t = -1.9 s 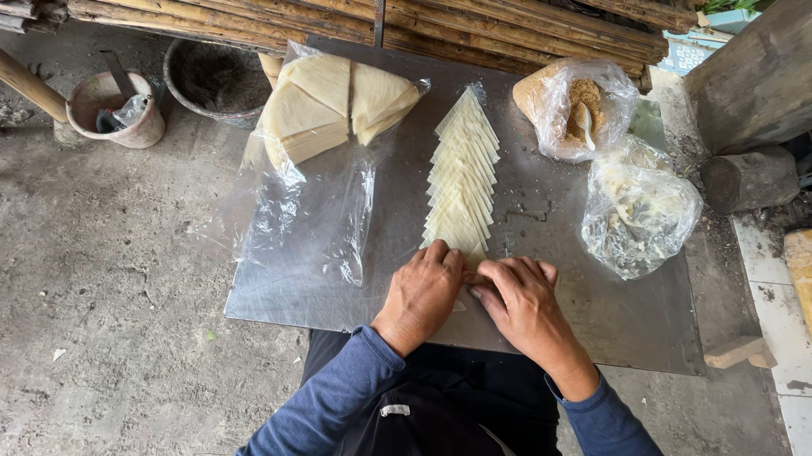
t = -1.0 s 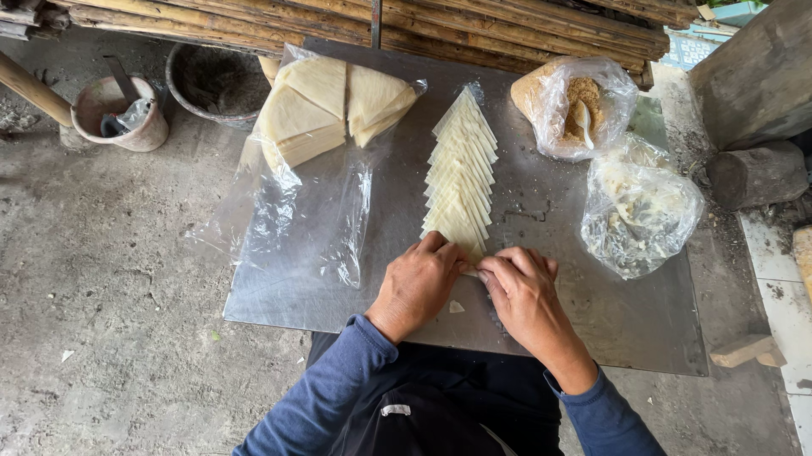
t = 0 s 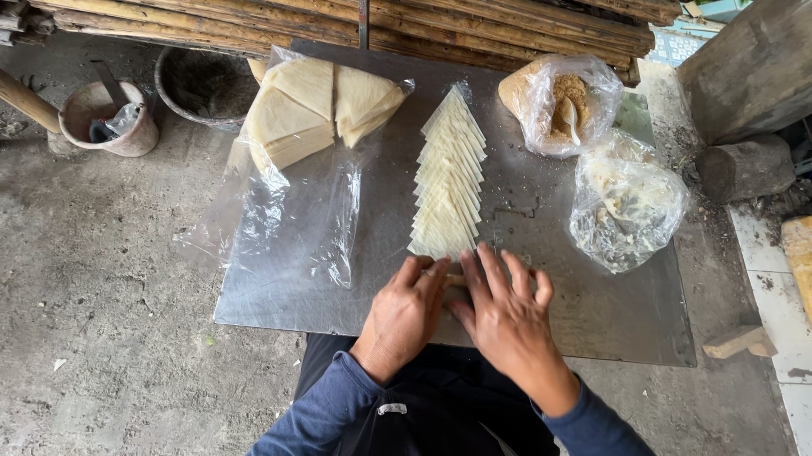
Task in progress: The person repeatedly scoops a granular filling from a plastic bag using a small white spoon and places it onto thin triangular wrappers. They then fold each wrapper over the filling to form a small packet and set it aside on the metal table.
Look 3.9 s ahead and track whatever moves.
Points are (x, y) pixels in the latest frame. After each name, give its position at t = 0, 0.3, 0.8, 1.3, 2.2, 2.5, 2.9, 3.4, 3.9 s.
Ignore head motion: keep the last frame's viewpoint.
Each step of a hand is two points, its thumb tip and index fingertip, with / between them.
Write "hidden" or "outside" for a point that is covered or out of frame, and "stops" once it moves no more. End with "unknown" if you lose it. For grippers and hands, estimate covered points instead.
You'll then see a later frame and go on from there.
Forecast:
thin triangular wrapper: (440, 237) (440, 237) (440, 237) (440, 237) (441, 224) (498, 199) (476, 255) (474, 283) (477, 292)
left hand: (441, 293)/(450, 262) (440, 283)/(442, 256) (438, 279)/(439, 257) (417, 257)/(406, 248) (435, 241)/(429, 233) (437, 247)/(432, 235) (449, 265)/(443, 251) (458, 288)/(447, 265) (455, 294)/(445, 277)
right hand: (451, 307)/(470, 255) (456, 292)/(472, 228) (471, 276)/(475, 264) (474, 353)/(472, 347) (453, 239)/(454, 223) (515, 192)/(511, 187) (482, 276)/(478, 261) (473, 306)/(478, 281) (565, 154)/(574, 138)

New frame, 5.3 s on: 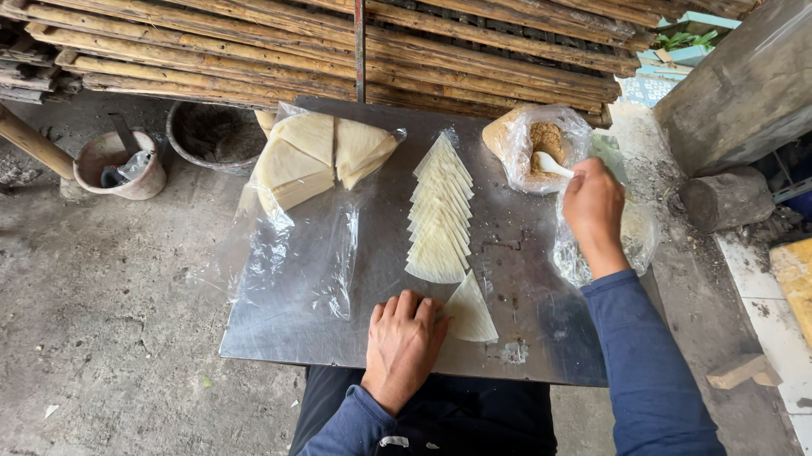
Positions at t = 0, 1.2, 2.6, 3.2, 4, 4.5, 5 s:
small white spoon: (554, 166) (507, 311) (503, 309) (544, 166) (550, 164) stops
left hand: (446, 320)/(433, 308) (445, 316)/(442, 290) (443, 313)/(440, 297) (448, 313)/(446, 299) (456, 325)/(456, 307) (458, 326)/(461, 313) (460, 336)/(457, 320)
right hand: (580, 174)/(578, 170) (550, 326)/(542, 317) (549, 335)/(551, 327) (564, 204)/(559, 171) (497, 331)/(489, 315) (477, 333)/(478, 316) (483, 335)/(479, 320)

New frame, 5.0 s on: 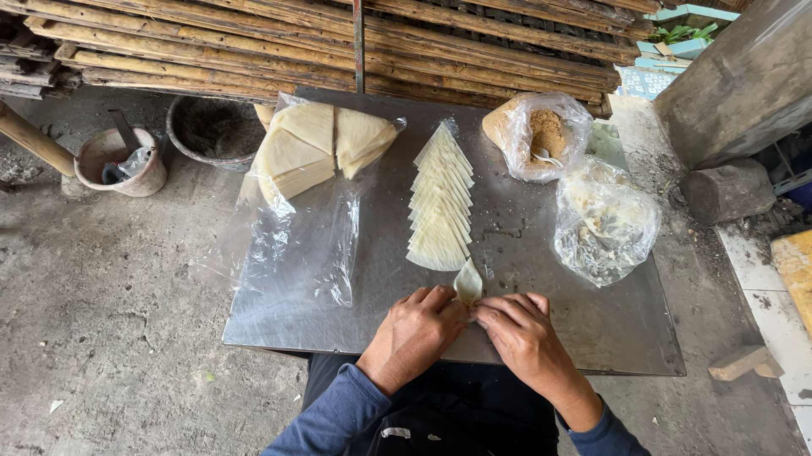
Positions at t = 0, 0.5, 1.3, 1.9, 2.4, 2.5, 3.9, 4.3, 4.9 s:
thin triangular wrapper: (468, 291) (470, 285) (468, 290) (469, 280) stops
left hand: (459, 327)/(457, 310) (462, 323)/(462, 299) (461, 293)/(459, 284) (461, 292)/(457, 283) (457, 303)/(465, 285) (454, 303)/(464, 286) (463, 293)/(459, 280) (460, 286)/(455, 275) (460, 280)/(455, 267)
right hand: (483, 326)/(478, 311) (483, 316)/(476, 299) (479, 303)/(475, 294) (479, 302)/(476, 289) (475, 317)/(476, 301) (478, 311)/(478, 298) (476, 295)/(476, 284) (475, 291)/(475, 281) (478, 285)/(476, 275)

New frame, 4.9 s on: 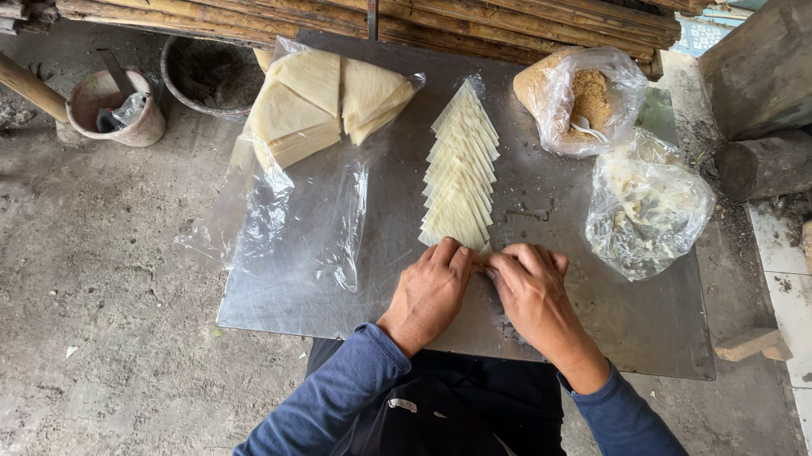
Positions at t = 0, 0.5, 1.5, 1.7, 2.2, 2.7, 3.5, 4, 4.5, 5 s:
thin triangular wrapper: (480, 263) (483, 266) (480, 258) (480, 255) (451, 411) hidden hidden hidden hidden hidden
thin triangular wrapper: (453, 225) (453, 225) (453, 225) (453, 225) (453, 225) (460, 237) (519, 187) (461, 271) (461, 292) (463, 297)
left hand: (471, 269)/(466, 255) (474, 274)/(467, 259) (446, 263)/(451, 238) (442, 261)/(446, 240) (425, 249)/(413, 237) (438, 229)/(424, 229) (436, 238)/(433, 232) (450, 257)/(437, 240) (441, 281)/(436, 263) (439, 294)/(442, 271)
right hand: (490, 275)/(488, 264) (493, 279)/(493, 265) (487, 279)/(490, 248) (487, 267)/(491, 251) (468, 409)/(470, 401) (450, 450)/(440, 422) (533, 178)/(526, 169) (462, 303)/(464, 285) (560, 223)/(561, 208) (582, 153)/(591, 134)

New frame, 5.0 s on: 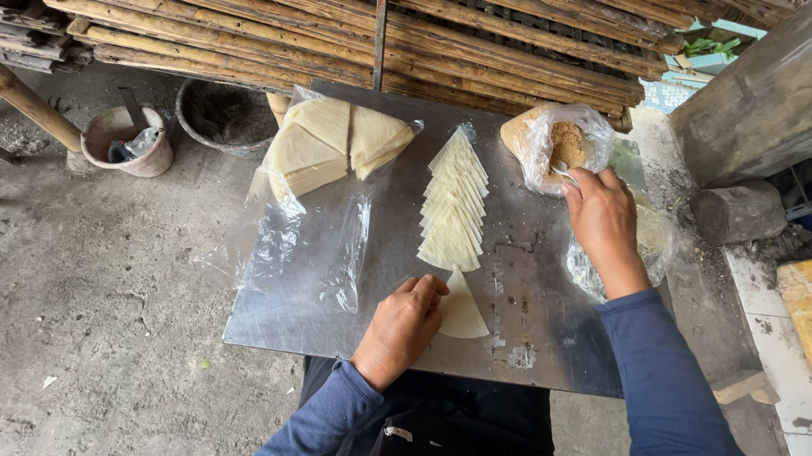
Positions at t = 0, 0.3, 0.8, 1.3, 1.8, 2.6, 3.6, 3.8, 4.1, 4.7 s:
small white spoon: (563, 171) (567, 161) (574, 167) (606, 162) (496, 297) (469, 321) (561, 172) stops
left hand: (439, 309)/(442, 288) (445, 307)/(444, 292) (441, 310)/(436, 292) (442, 312)/(431, 296) (434, 319)/(424, 302) (425, 315)/(419, 304) (435, 319)/(435, 306) (440, 318)/(439, 307) (441, 322)/(445, 308) (442, 324)/(441, 313)
right hand: (567, 187)/(574, 170) (571, 168)/(575, 165) (598, 174)/(592, 174) (638, 175)/(632, 169) (535, 309)/(527, 300) (506, 340)/(500, 332) (503, 306)/(499, 293) (487, 339)/(480, 326) stops

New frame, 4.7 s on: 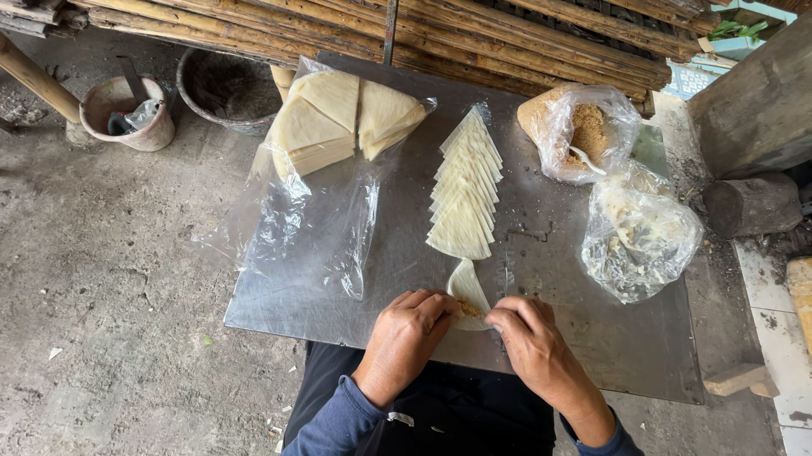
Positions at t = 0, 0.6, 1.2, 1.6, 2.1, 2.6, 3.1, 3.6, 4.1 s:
left hand: (452, 318)/(452, 306) (453, 319)/(452, 308) (455, 319)/(452, 312) (455, 322)/(456, 311) (449, 326)/(457, 312) (458, 332)/(457, 305) (452, 320)/(457, 304) (460, 304)/(456, 289) (454, 303)/(455, 286)
right hand: (497, 329)/(491, 319) (494, 330)/(494, 321) (489, 320)/(483, 306) (474, 324)/(479, 307) (469, 343)/(470, 317) (476, 320)/(471, 305) (474, 317)/(472, 307) (475, 310)/(479, 294) (466, 321)/(468, 307)

